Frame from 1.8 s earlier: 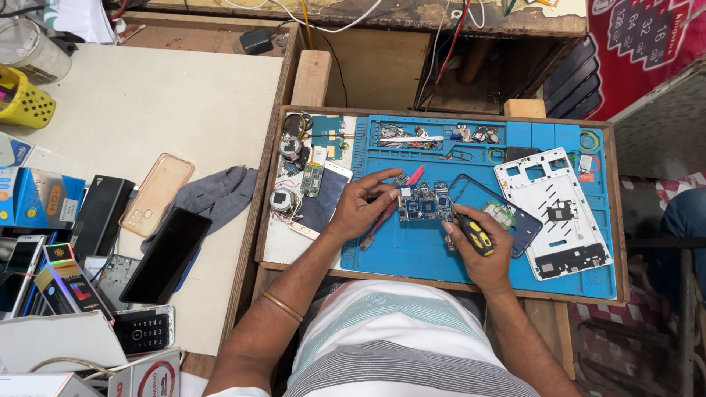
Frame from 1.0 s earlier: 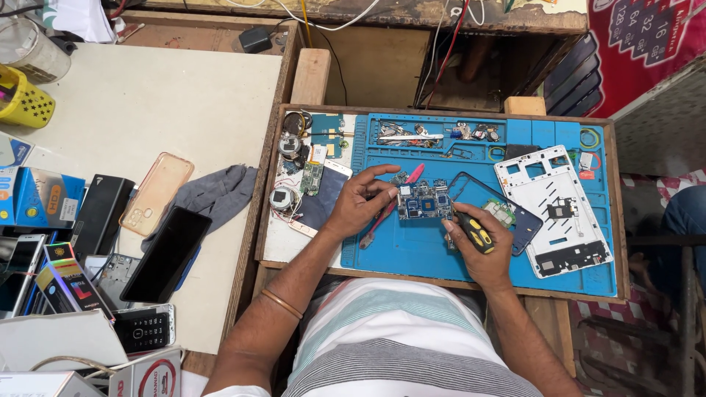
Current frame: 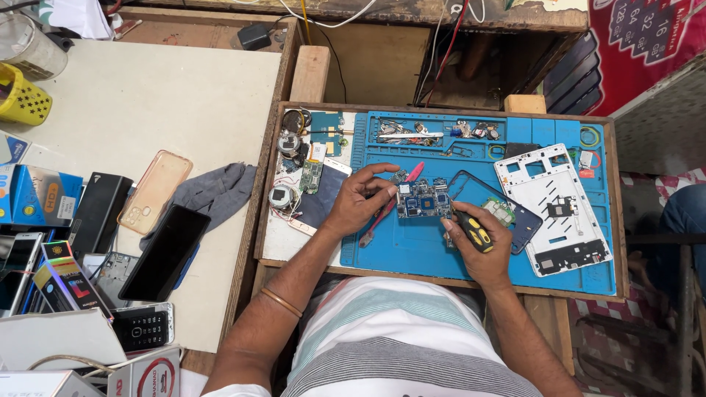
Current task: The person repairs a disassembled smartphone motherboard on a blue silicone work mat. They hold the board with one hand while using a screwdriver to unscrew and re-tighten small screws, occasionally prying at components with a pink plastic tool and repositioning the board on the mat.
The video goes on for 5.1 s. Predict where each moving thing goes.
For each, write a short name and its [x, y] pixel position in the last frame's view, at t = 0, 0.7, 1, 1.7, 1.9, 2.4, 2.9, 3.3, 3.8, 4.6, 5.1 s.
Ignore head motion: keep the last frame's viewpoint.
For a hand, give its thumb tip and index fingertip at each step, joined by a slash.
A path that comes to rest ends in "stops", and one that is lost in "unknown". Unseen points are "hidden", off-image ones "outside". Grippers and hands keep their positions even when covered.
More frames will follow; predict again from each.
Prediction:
yellow and black screwdriver: [470, 227] [470, 229] [470, 230] [470, 229] [469, 228] [469, 228] [475, 225] [483, 226] [452, 240] stops
left hand: [393, 192]/[397, 170] [394, 193]/[398, 173] [393, 193]/[397, 173] [394, 193]/[398, 173] [393, 192]/[397, 171] [394, 192]/[398, 172] [415, 233]/[409, 175] [411, 225]/[403, 177] [415, 230]/[409, 181] [415, 232]/[410, 186] [415, 235]/[410, 187]
right hand: [447, 226]/[453, 206] [446, 228]/[453, 208] [446, 228]/[453, 208] [446, 228]/[453, 208] [446, 227]/[453, 207] [445, 228]/[452, 208] [451, 225]/[458, 205] [463, 226]/[469, 205] [436, 245]/[440, 222] stops

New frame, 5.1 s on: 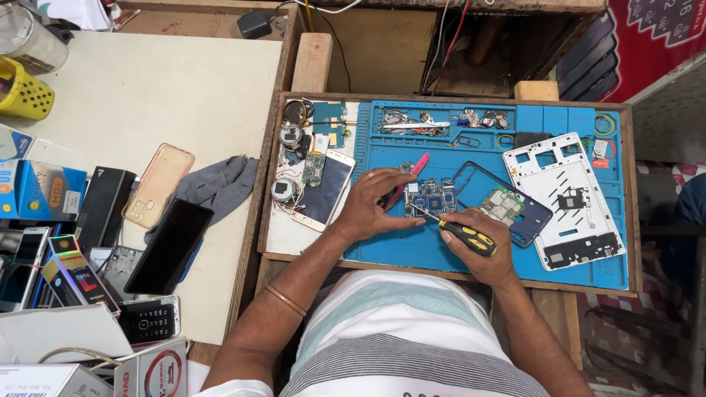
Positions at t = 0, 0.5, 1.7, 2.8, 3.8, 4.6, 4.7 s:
blue smartphone motherboard: [430, 198] [430, 199] [430, 196] [431, 197] [424, 187] stops
yellow and black screwdriver: [460, 233] [459, 231] [457, 229] [458, 230] [486, 216] [501, 205] [484, 213]
left hand: [420, 227]/[414, 178] [423, 228]/[414, 177] [423, 224]/[415, 176] [422, 226]/[416, 177] [417, 213]/[406, 165] stops
right hand: [445, 237]/[443, 217] [443, 235]/[442, 215] [442, 235]/[443, 212] [443, 235]/[441, 213] [472, 214]/[475, 197] [486, 204]/[489, 190] [466, 213]/[472, 196]

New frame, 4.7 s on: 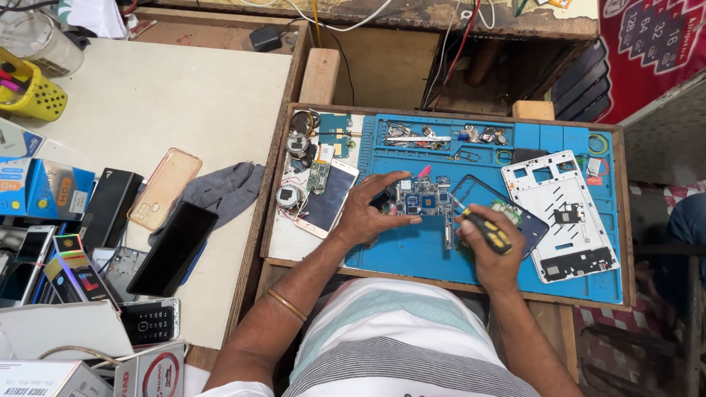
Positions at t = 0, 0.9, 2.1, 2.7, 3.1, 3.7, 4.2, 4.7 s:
left hand: [416, 225]/[408, 176] [405, 200]/[417, 176] stops
right hand: [465, 226]/[470, 209] [460, 228]/[466, 209] [454, 232]/[457, 214] stops

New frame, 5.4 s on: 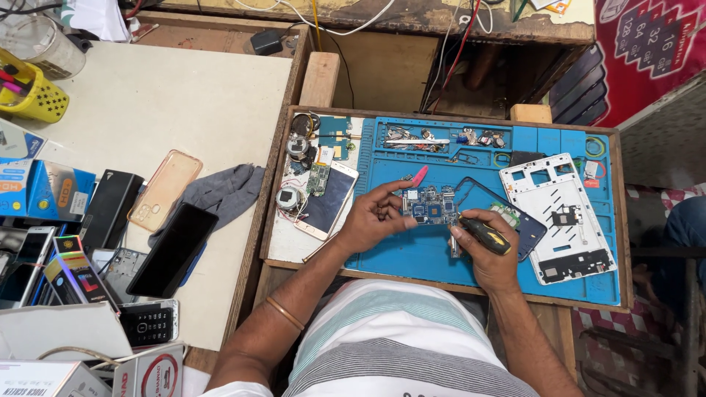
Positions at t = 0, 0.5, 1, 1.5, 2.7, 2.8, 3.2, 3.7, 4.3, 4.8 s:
yellow and black screwdriver: [481, 233] [479, 233] [489, 230] [451, 243] [478, 231] [480, 228] [478, 227] [470, 234] [474, 230] [474, 230]
left hand: [413, 224]/[413, 182] [416, 242]/[411, 183] [415, 233]/[407, 181] [416, 236]/[410, 184] [411, 229]/[401, 181] [410, 229]/[402, 180] [411, 231]/[402, 181] [395, 197]/[402, 181] [411, 232]/[403, 183] [412, 231]/[401, 184]
right hand: [455, 232]/[462, 217] [454, 233]/[461, 216] [468, 230]/[474, 210] [437, 246]/[445, 227] [466, 229]/[471, 215] [470, 226]/[476, 211] [456, 229]/[463, 211] [447, 235]/[454, 217] stops

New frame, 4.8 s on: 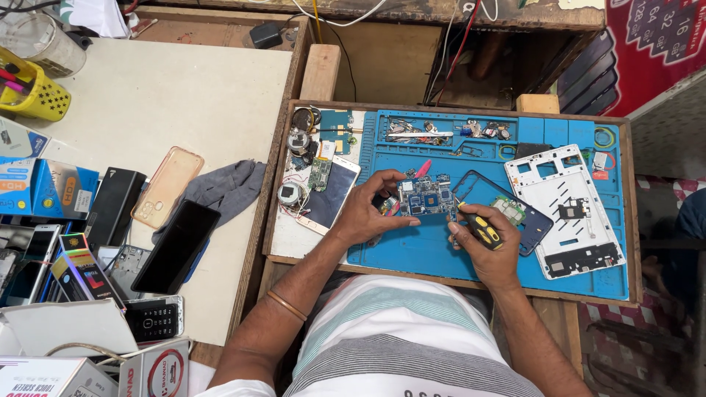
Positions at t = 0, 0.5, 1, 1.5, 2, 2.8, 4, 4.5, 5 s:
left hand: [414, 226]/[403, 179] [394, 191]/[401, 181] stops

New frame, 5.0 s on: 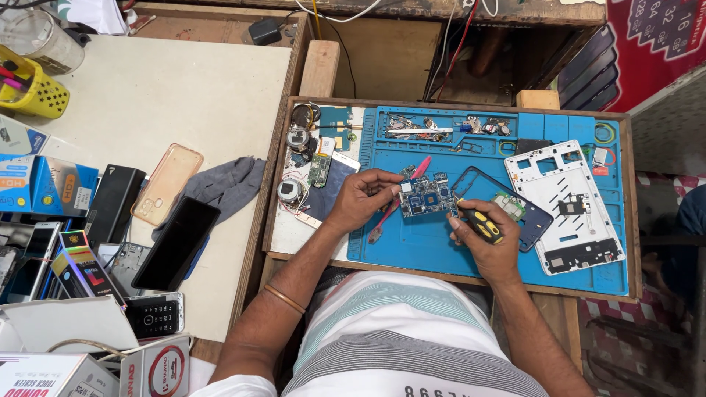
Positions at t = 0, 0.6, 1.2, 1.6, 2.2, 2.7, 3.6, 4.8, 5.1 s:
yellow and black screwdriver: [477, 222] [476, 222] [476, 222] [476, 222] [476, 222] [476, 222] [481, 221] [451, 236] [448, 237]
left hand: [395, 191]/[401, 182] [395, 190]/[401, 180] [395, 190]/[401, 181] [395, 190]/[401, 181] [395, 189]/[401, 181] [395, 190]/[401, 181] [412, 220]/[407, 178] [416, 223]/[411, 178] [417, 227]/[413, 179]
right hand: [454, 223]/[460, 206] [453, 223]/[459, 207] [453, 223]/[458, 207] [453, 223]/[458, 207] [452, 223]/[457, 207] [452, 224]/[457, 207] [456, 222]/[462, 205] [435, 242]/[441, 219] [435, 243]/[438, 219]

